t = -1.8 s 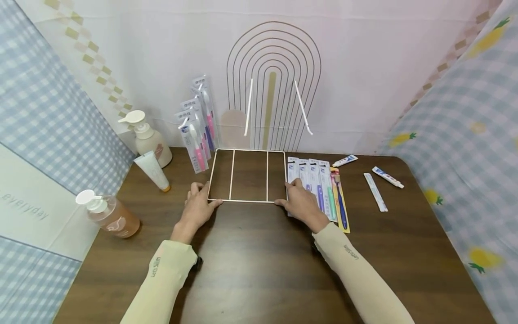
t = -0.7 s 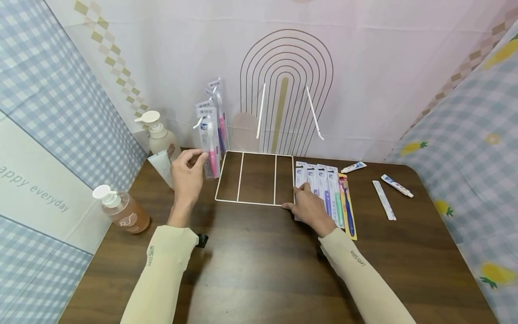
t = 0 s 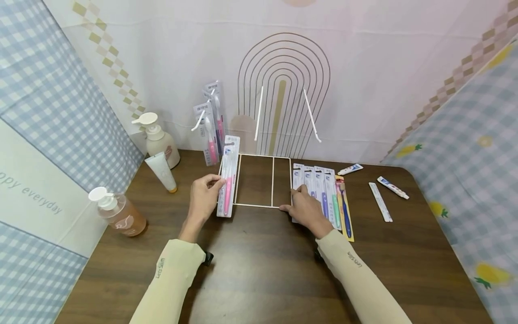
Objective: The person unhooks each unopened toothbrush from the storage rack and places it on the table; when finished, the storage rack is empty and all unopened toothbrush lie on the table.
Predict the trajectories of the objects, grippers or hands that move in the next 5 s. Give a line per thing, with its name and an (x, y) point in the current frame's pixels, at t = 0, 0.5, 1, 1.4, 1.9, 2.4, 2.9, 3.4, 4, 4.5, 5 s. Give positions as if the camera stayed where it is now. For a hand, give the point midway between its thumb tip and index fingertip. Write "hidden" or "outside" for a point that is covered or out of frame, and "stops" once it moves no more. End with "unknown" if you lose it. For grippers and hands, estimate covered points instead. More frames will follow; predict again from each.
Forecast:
packaged pink toothbrush: (229, 176) (220, 195) (212, 198) (210, 198) (215, 199) stops
packaged pink toothbrush: (208, 136) (208, 136) (208, 136) (208, 136) (208, 136) (208, 136) (211, 135) (221, 135) (219, 161) (204, 183) (200, 199)
left hand: (227, 180) (219, 195) (212, 197) (209, 199) (208, 187) (206, 155) (206, 142) (215, 142) (215, 162) (201, 181) (199, 193)

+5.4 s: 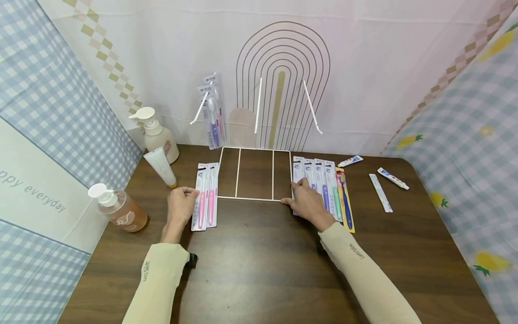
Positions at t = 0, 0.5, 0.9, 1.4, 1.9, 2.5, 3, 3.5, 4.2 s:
packaged purple toothbrush: (211, 119) (211, 119) (211, 119) (211, 119) (211, 119) (220, 120) (228, 125) (219, 158) (192, 195)
left hand: (200, 191) (199, 194) (199, 191) (203, 156) (207, 125) (213, 123) (220, 128) (212, 153) (191, 186)

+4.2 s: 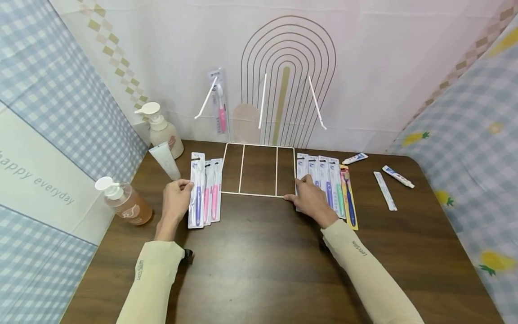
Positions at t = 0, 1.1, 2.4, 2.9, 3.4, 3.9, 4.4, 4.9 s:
packaged purple toothbrush: (197, 190) (195, 197) (202, 203) stops
packaged pink toothbrush: (220, 102) (220, 102) (220, 102) (220, 102) (232, 106) (240, 122) (216, 165) (192, 192)
left hand: (195, 182) (194, 192) (211, 132) (219, 108) (219, 106) (225, 123) (210, 157) (189, 179)

